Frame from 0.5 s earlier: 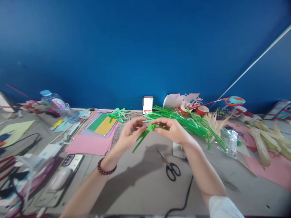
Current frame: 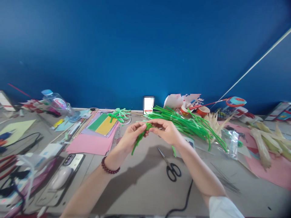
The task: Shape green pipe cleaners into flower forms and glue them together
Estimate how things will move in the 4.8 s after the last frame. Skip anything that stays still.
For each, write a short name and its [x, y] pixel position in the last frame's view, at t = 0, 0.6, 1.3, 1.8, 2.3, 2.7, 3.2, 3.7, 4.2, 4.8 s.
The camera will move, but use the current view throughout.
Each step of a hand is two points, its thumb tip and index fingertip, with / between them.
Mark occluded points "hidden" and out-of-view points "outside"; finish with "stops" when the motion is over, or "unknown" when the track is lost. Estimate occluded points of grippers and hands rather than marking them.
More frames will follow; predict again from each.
green pipe cleaner flower bundle: [148, 128] [147, 128] [147, 128] [147, 126] [147, 123] [145, 125] [143, 124] [143, 124] [146, 129] [145, 129]
left hand: [148, 126]/[148, 128] [146, 124]/[147, 131] [147, 126]/[145, 127] [151, 130]/[148, 124] [148, 126]/[147, 123] [147, 125]/[150, 122] [146, 124]/[145, 119] [146, 124]/[142, 121] [145, 127]/[144, 126] [146, 124]/[149, 129]

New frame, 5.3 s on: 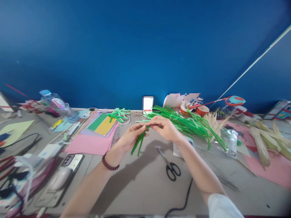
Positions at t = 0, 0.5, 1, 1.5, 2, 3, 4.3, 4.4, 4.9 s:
left hand: [147, 127]/[149, 125] [147, 126]/[146, 122] [145, 129]/[146, 126] [146, 126]/[144, 127] [147, 128]/[143, 129] [147, 132]/[145, 133] [148, 138]/[149, 135] [148, 137]/[148, 134] [146, 132]/[149, 128]
right hand: [152, 125]/[145, 125] [150, 125]/[145, 125] [148, 129]/[145, 124] [147, 130]/[144, 126] [147, 131]/[143, 129] [150, 133]/[145, 131] [151, 133]/[150, 134] [152, 131]/[150, 133] [150, 128]/[148, 130]

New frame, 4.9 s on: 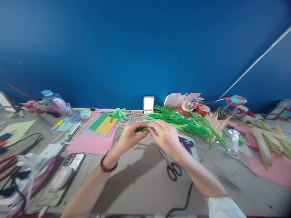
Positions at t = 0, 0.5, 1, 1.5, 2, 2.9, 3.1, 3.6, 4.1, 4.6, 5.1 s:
green pipe cleaner flower bundle: [144, 129] [143, 125] [144, 125] [143, 123] [145, 124] [145, 126] [146, 125] [147, 124] [146, 127] stops
left hand: [147, 132]/[150, 128] [147, 128]/[147, 124] [146, 127]/[145, 123] [144, 126]/[145, 120] [145, 127]/[146, 121] [147, 130]/[144, 125] [148, 131]/[144, 123] [144, 127]/[146, 122] [147, 129]/[150, 122] [149, 128]/[148, 124] [149, 131]/[147, 125]
right hand: [151, 128]/[149, 130] [153, 127]/[144, 125] [153, 126]/[145, 124] [154, 126]/[148, 126] [153, 128]/[147, 128] [147, 128]/[144, 124] [148, 126]/[145, 123] [149, 125]/[146, 123] [148, 126]/[145, 124] [152, 123]/[151, 124] [150, 125]/[149, 124]

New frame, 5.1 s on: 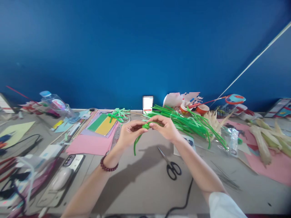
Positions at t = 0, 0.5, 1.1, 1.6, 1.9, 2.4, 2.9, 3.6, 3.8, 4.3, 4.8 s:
green pipe cleaner flower bundle: [145, 127] [145, 124] [144, 123] [145, 124] [145, 123] [140, 124] [141, 124] [143, 126] stops
black-handled scissors: [170, 165] [170, 165] [170, 165] [170, 165] [170, 165] [170, 165] [169, 165] [174, 143] [165, 140] [157, 138] [155, 137]
left hand: [148, 131]/[146, 125] [147, 127]/[147, 122] [145, 125]/[145, 119] [145, 127]/[144, 123] [145, 127]/[144, 123] [140, 120]/[141, 122] [140, 121]/[141, 122] [142, 124]/[141, 124] [146, 127]/[144, 127] [146, 127]/[142, 125] [146, 128]/[144, 126]
right hand: [149, 125]/[148, 124] [146, 126]/[147, 122] [146, 125]/[144, 123] [146, 125]/[144, 123] [149, 125]/[147, 119] [168, 158]/[170, 159] [174, 166]/[174, 168] [171, 147]/[174, 144] [164, 144]/[166, 140] [156, 140]/[160, 139] [154, 139]/[156, 141]

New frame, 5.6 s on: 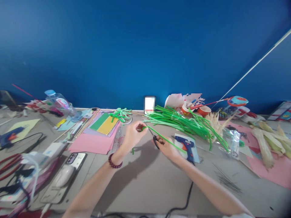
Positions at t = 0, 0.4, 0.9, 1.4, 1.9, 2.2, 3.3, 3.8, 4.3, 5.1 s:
green pipe cleaner flower bundle: [144, 128] [144, 127] [144, 127] [144, 128] [144, 127] [144, 127] [145, 127] [146, 125] [150, 130] [150, 129]
black-handled scissors: [155, 138] [155, 139] [155, 138] [156, 138] [156, 137] [157, 136] [151, 144] stops
left hand: [148, 129]/[146, 128] [148, 129]/[146, 128] [149, 130]/[147, 128] [149, 129]/[146, 128] [148, 129]/[146, 128] [149, 129]/[146, 128] [144, 125]/[145, 123] [146, 127]/[146, 123] [151, 133]/[151, 127] [152, 132]/[151, 128]
right hand: [153, 140]/[158, 144] [152, 139]/[157, 144] [155, 139]/[158, 144] [156, 139]/[158, 144] [155, 139]/[159, 143] [157, 136]/[158, 143] [157, 141]/[157, 139] [155, 132]/[152, 130] [154, 129]/[153, 128] [153, 131]/[152, 129]

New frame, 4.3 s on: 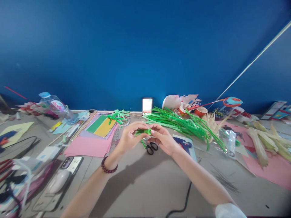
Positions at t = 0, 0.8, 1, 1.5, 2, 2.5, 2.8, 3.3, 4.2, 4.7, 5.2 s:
left hand: [149, 135]/[149, 129] [149, 134]/[149, 130] [150, 133]/[148, 129] [145, 127]/[146, 130] [150, 133]/[146, 127] [149, 131]/[149, 127] [151, 132]/[149, 127] [149, 131]/[148, 127] [149, 135]/[149, 132] [148, 133]/[148, 129] [148, 131]/[148, 128]

